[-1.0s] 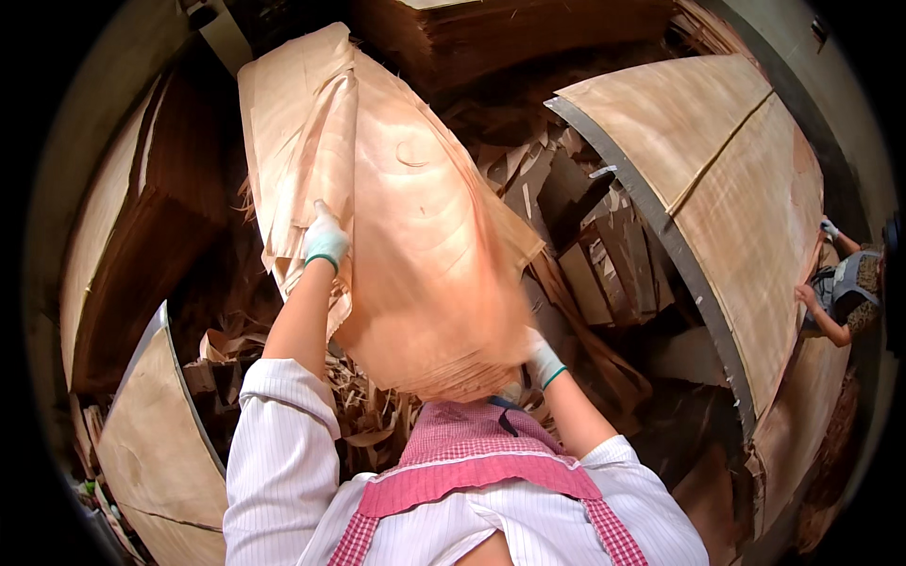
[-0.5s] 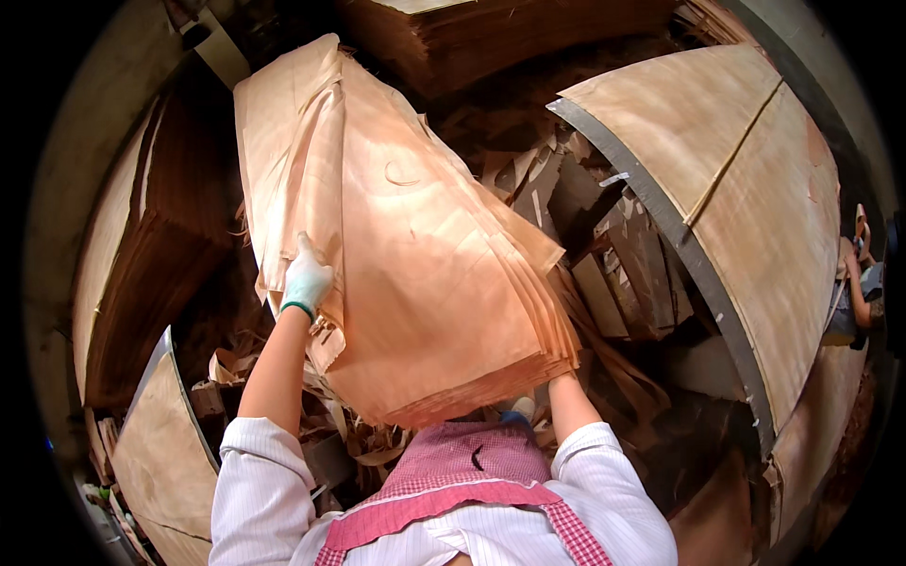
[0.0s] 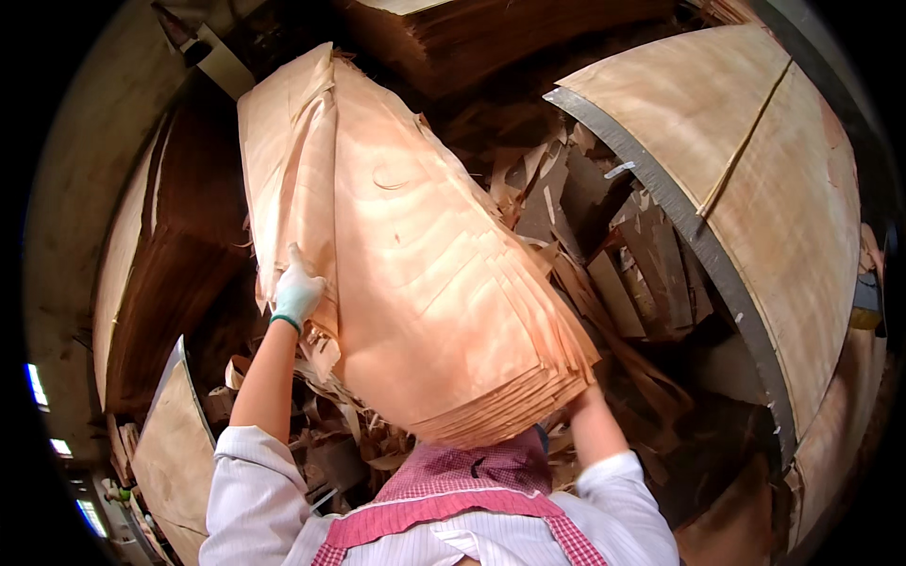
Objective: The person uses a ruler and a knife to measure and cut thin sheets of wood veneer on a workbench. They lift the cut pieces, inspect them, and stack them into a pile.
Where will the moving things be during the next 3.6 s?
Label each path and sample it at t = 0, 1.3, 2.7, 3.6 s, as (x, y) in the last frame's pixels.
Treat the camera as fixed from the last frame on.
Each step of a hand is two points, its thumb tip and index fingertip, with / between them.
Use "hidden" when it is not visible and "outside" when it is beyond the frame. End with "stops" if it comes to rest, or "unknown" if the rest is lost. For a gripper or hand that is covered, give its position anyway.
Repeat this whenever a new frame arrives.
bundle of wide veneer sheets: (422, 262) (388, 252) (384, 272) (528, 361)
folded bunch of ragged veneer sheets: (307, 198) (274, 194) (274, 195) (282, 218)
small dark knife: hidden (510, 282) (530, 291) hidden
left hand: (316, 279)/(292, 242) (300, 274)/(282, 233) (317, 233)/(313, 206) (439, 351)/(413, 313)
right hand: (537, 337)/(537, 340) (480, 294)/(495, 279) (492, 318)/(498, 289) unknown

